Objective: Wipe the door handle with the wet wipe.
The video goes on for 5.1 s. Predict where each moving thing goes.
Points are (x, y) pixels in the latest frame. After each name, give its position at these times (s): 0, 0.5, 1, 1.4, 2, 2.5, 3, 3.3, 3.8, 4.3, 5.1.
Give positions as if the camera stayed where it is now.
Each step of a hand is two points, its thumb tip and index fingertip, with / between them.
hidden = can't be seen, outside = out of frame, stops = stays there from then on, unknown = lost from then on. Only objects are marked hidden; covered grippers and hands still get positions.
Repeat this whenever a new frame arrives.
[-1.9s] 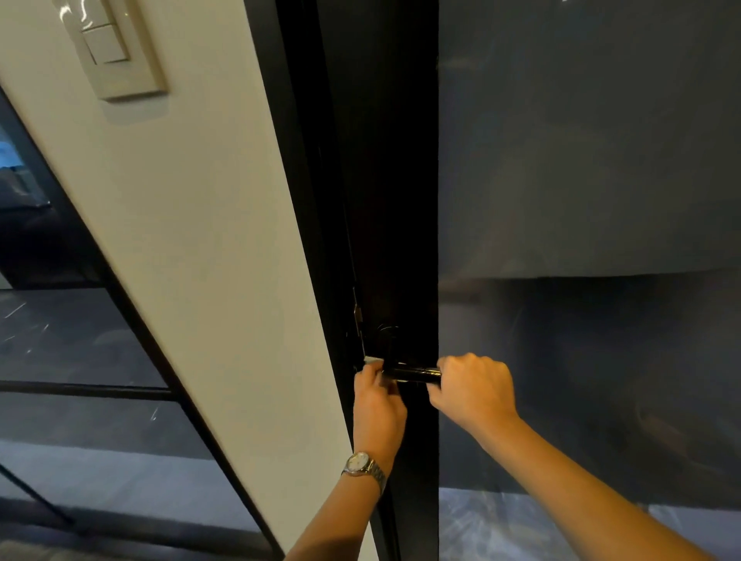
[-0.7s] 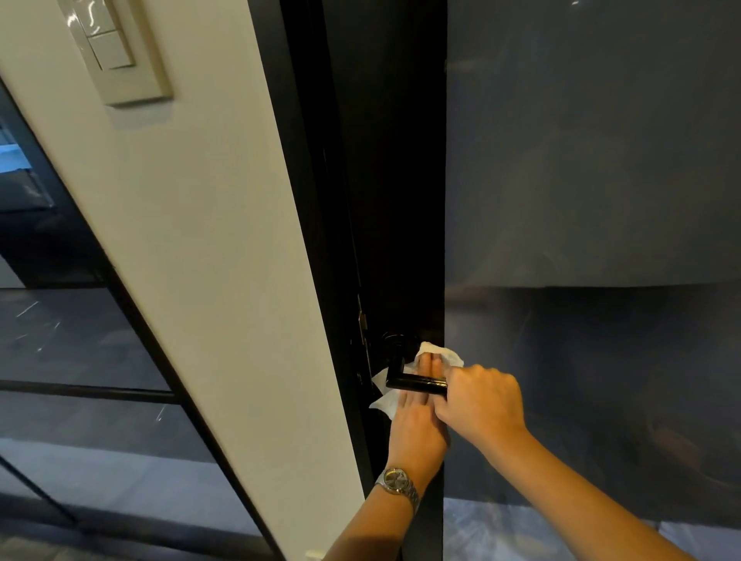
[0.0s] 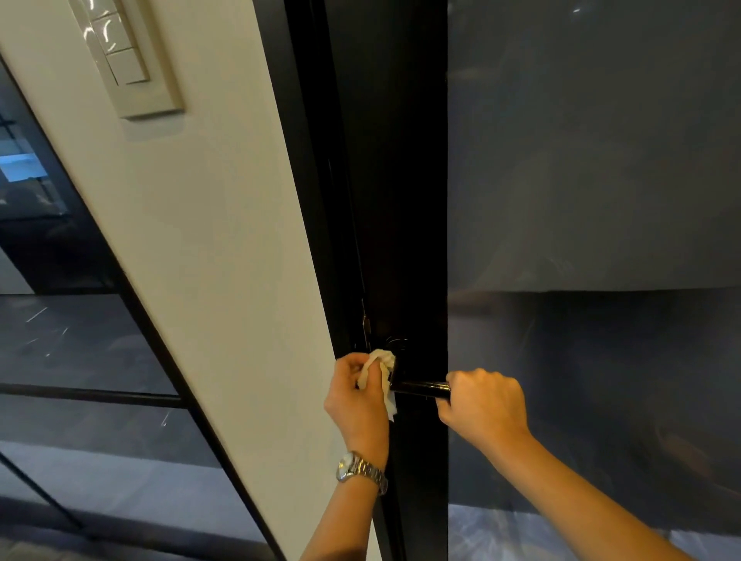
white wet wipe: (383, 375) (393, 354) (393, 376) (392, 383) (388, 365) (385, 369) (390, 345) (397, 342) (390, 352) (514, 338) (412, 405)
left hand: (379, 359)/(372, 355) (390, 332)/(387, 333) (389, 367)/(385, 348) (382, 357)/(378, 343) (386, 330)/(371, 321) (385, 359)/(380, 344) (386, 341)/(393, 326) (386, 340)/(398, 323) (371, 334)/(391, 323) (378, 314)/(388, 294) (387, 300)/(406, 256)
right hand: (437, 378)/(443, 377) (441, 379)/(448, 382) (440, 380)/(447, 384) (440, 378)/(447, 382) (440, 379)/(448, 381) (440, 379)/(448, 381) (442, 380)/(451, 386) (439, 383)/(448, 383) (419, 388)/(433, 360) (523, 331)/(517, 316) (413, 371)/(418, 379)

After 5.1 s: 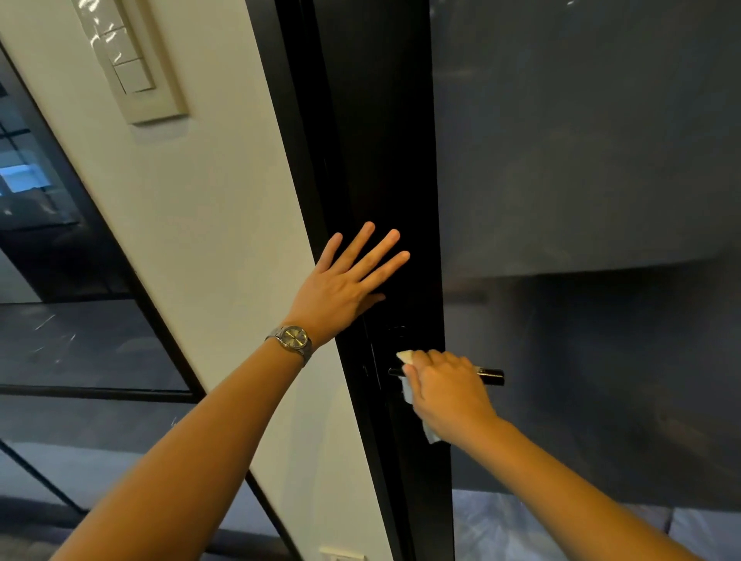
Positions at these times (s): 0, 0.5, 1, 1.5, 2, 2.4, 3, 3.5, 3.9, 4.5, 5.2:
white wet wipe: (410, 387) (396, 404) (434, 389) (412, 386) (385, 410) (377, 379) (403, 381) (439, 386) (411, 381) (412, 382) (422, 385)
left hand: (383, 289)/(399, 245) (390, 285)/(406, 249) (393, 287)/(412, 251) (393, 269)/(414, 228) (396, 269)/(414, 229) (396, 269)/(413, 231) (397, 269)/(413, 230) (396, 269)/(413, 231) (394, 268)/(411, 232) (392, 269)/(411, 233) (399, 273)/(414, 232)
right hand: (409, 355)/(415, 363) (399, 357)/(408, 386) (438, 352)/(443, 382) (416, 418)/(420, 395) (398, 376)/(401, 381) (363, 392)/(363, 372) (415, 390)/(413, 386) (451, 380)/(461, 387) (396, 379)/(395, 382) (396, 379)/(410, 377) (397, 384)/(419, 377)

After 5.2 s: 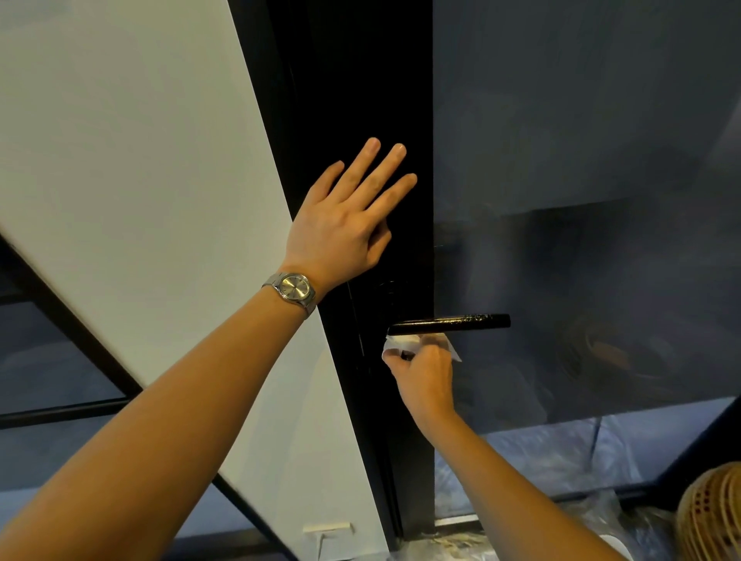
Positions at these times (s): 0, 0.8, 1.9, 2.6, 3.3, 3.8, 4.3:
white wet wipe: (413, 344) (411, 344) (391, 367) (391, 347) (398, 348) (415, 307) (414, 308)
right hand: (387, 346)/(408, 335) (403, 344)/(397, 349) (401, 355)/(392, 351) (385, 361)/(379, 332) (387, 387)/(398, 347) (380, 324)/(411, 284) (373, 325)/(404, 290)

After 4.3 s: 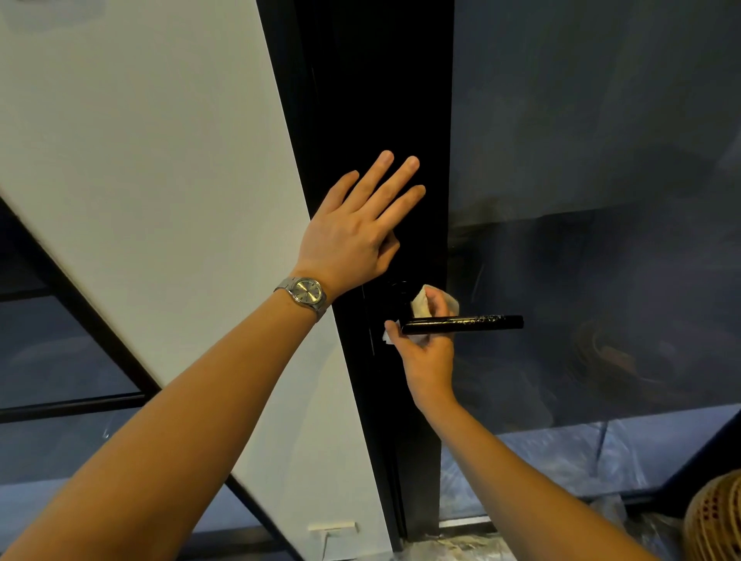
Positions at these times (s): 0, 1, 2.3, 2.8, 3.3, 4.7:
white wet wipe: (426, 308) (448, 306) (428, 350) (412, 366) (403, 370) (470, 358)
right hand: (385, 325)/(416, 290) (400, 349)/(409, 341) (396, 355)/(415, 347) (405, 346)/(407, 344) (404, 350)/(405, 350) (471, 349)/(463, 338)

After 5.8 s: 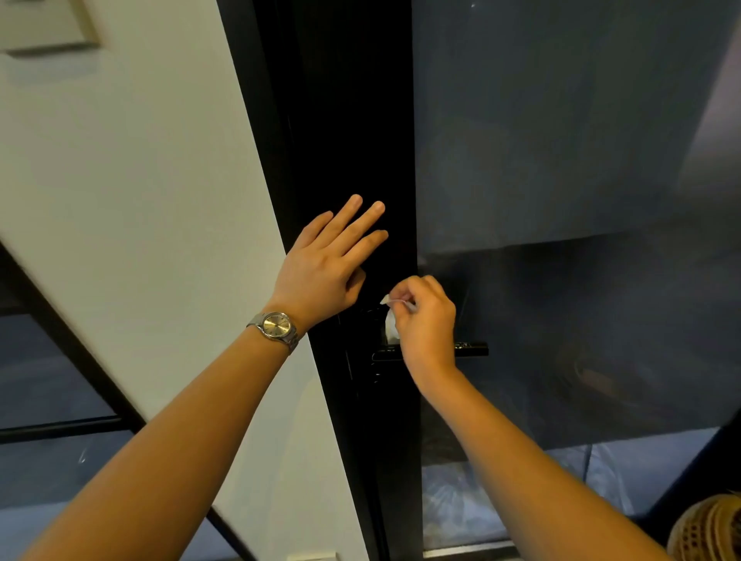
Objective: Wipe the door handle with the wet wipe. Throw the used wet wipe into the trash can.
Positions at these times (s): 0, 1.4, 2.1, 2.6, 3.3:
white wet wipe: (394, 319) (426, 308) (578, 344) (733, 486) outside
left hand: (360, 260)/(378, 225) (431, 249)/(429, 260) (585, 312)/(589, 306) (737, 452)/(731, 445) outside
right hand: (393, 302)/(392, 302) (439, 284)/(430, 264) (602, 332)/(597, 316) outside outside

